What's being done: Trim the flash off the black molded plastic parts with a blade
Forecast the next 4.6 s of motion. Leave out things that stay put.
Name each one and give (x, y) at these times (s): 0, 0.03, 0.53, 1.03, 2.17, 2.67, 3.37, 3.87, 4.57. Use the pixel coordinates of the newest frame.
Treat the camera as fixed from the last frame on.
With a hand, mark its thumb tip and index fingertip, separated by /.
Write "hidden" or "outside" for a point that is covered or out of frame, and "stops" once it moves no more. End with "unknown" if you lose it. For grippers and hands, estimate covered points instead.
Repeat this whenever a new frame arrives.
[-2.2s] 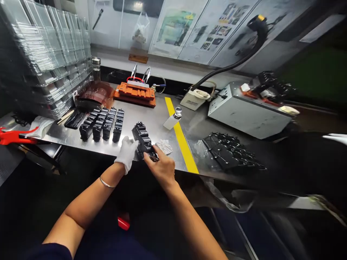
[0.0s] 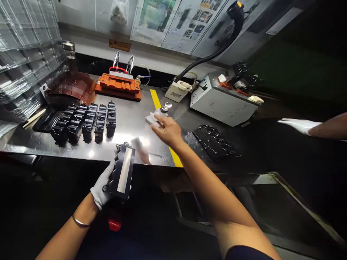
folded grey wiping cloth: (153, 120) (145, 128) (133, 144) (131, 153) (147, 142) stops
slim metal trimming blade: (155, 155) (155, 155) hidden hidden (160, 144) (154, 167) (155, 168) (152, 173) (155, 172)
left hand: (116, 159)/(130, 171) (116, 159)/(130, 170) (116, 159)/(131, 166) (117, 159)/(131, 166) (117, 166)/(119, 160) (121, 177)/(115, 163) stops
right hand: (152, 128)/(154, 118) (147, 135)/(147, 125) (132, 154)/(131, 143) (133, 155)/(133, 145) (157, 141)/(152, 140) (135, 154)/(136, 156) (138, 158)/(140, 162) (136, 165)/(138, 168) (137, 164)/(139, 168)

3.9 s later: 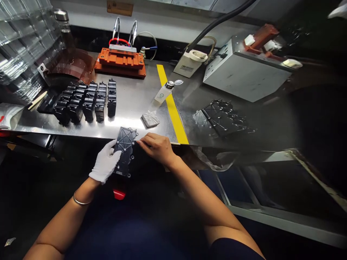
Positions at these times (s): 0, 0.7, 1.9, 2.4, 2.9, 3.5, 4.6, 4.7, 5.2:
black molded plastic part: (125, 151) (125, 151) (124, 156) (121, 164) (100, 164) (101, 180) (88, 156) (89, 158) (80, 153)
slim metal trimming blade: (152, 144) (155, 143) (151, 144) (156, 165) (133, 174) (130, 184) (124, 173) (125, 174) (130, 174)
left hand: (123, 151)/(118, 141) (122, 151)/(118, 141) (122, 157)/(121, 144) (97, 165)/(91, 150) (104, 164)/(97, 155) (98, 176)/(96, 164) (101, 156)/(87, 148) (103, 158)/(83, 148) (89, 156)/(81, 146)
right hand: (138, 141)/(141, 145) (139, 141)/(141, 145) (142, 143)/(144, 144) (138, 164)/(139, 164) (133, 171)/(127, 167) (118, 180)/(118, 174) (121, 171)/(119, 170) (121, 171)/(118, 169) (128, 172)/(126, 172)

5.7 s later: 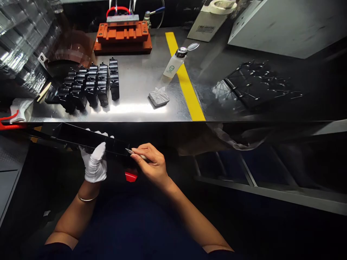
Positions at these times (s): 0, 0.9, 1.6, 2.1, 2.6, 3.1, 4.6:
black molded plastic part: (92, 140) (122, 156) (116, 181) (124, 169) (125, 174) (126, 155) (121, 161)
slim metal trimming blade: (138, 155) (142, 142) (160, 139) (145, 136) (159, 149) (167, 149) (164, 155)
left hand: (104, 143)/(88, 132) (127, 155)/(124, 143) (118, 178)/(131, 168) (128, 164)/(130, 160) (131, 166)/(132, 164) (128, 166)/(112, 144) (119, 165)/(116, 152)
right hand: (133, 152)/(130, 149) (137, 142)/(135, 140) (149, 152)/(144, 149) (142, 137)/(137, 138) (141, 146)/(140, 151) (142, 160)/(147, 152) (145, 156)/(147, 160)

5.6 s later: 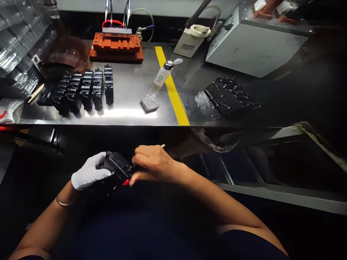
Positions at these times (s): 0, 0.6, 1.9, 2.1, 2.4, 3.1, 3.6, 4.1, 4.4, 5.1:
black molded plastic part: (114, 173) (114, 172) (107, 147) (107, 148) (107, 152) (113, 158) (111, 154) (112, 153) (111, 151) (114, 153)
slim metal trimming blade: (147, 157) (143, 155) (128, 153) (135, 150) (138, 143) (140, 144) (136, 152) (144, 168) (143, 163) (148, 155)
left hand: (112, 172)/(115, 156) (114, 169)/(118, 157) (106, 149)/(109, 145) (106, 145)/(111, 141) (107, 150)/(110, 145) (112, 156)/(117, 152) (113, 157)/(119, 153) (115, 171)/(119, 152) (114, 162)/(117, 145) (117, 156)/(120, 146)
right hand: (130, 187)/(137, 166) (127, 182)/(139, 167) (119, 154)/(124, 155) (126, 148)/(129, 144) (138, 143)/(131, 140) (138, 145)/(136, 147) (132, 152)/(130, 152) (130, 198)/(142, 182) (128, 184)/(139, 171) (129, 169)/(142, 166)

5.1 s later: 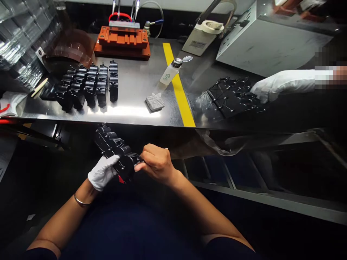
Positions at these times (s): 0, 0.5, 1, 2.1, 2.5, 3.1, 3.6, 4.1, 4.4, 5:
black molded plastic part: (116, 152) (121, 168) (114, 149) (109, 155) (108, 154) (112, 160) (104, 150) (106, 149) (115, 154) (109, 154)
slim metal trimming blade: (152, 155) (157, 149) (151, 150) (140, 158) (138, 157) (148, 145) (144, 148) (132, 149) (136, 148) (133, 154)
left hand: (120, 155)/(123, 145) (121, 156)/(129, 160) (115, 150)/(114, 137) (111, 162)/(117, 151) (110, 158)/(114, 147) (110, 157)/(119, 148) (100, 149)/(100, 143) (107, 152)/(112, 139) (109, 151)/(115, 141) (107, 153)/(114, 143)
right hand: (132, 169)/(145, 166) (145, 163)/(140, 142) (138, 152)/(132, 149) (124, 186)/(135, 172) (124, 171)/(133, 162) (131, 151)/(134, 153) (137, 147)/(135, 158) (123, 146)/(121, 153) (133, 145)/(127, 148) (131, 154)/(126, 158)

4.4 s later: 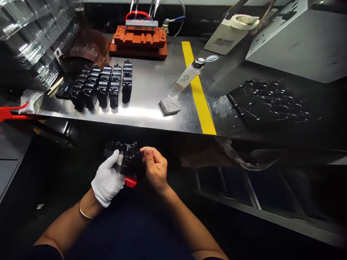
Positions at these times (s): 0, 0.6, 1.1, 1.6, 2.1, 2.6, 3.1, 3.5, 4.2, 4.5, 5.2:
black molded plastic part: (124, 157) (117, 157) (116, 157) (111, 162) (102, 153) (103, 152) (105, 153) (110, 155) (120, 161) (119, 156) (127, 160)
slim metal trimming blade: (147, 154) (144, 161) (144, 156) (147, 153) (143, 166) (155, 161) (158, 166) (162, 168) (166, 168) (169, 173) (151, 161)
left hand: (118, 154)/(124, 145) (115, 156)/(124, 146) (116, 157)/(123, 147) (111, 161)/(112, 148) (117, 159)/(115, 145) (120, 159)/(117, 149) (121, 157)/(120, 153) (125, 162)/(126, 160) (129, 164)/(132, 161) (121, 156)/(124, 155) (117, 151)/(118, 158)
right hand: (145, 150)/(137, 153) (142, 160)/(136, 163) (142, 156)/(135, 159) (142, 144)/(136, 151) (139, 164)/(134, 172) (142, 154)/(140, 153) (142, 159)/(139, 163) (140, 170)/(143, 174) (144, 176)/(152, 180) (146, 191)/(157, 194) (141, 164)/(134, 151)

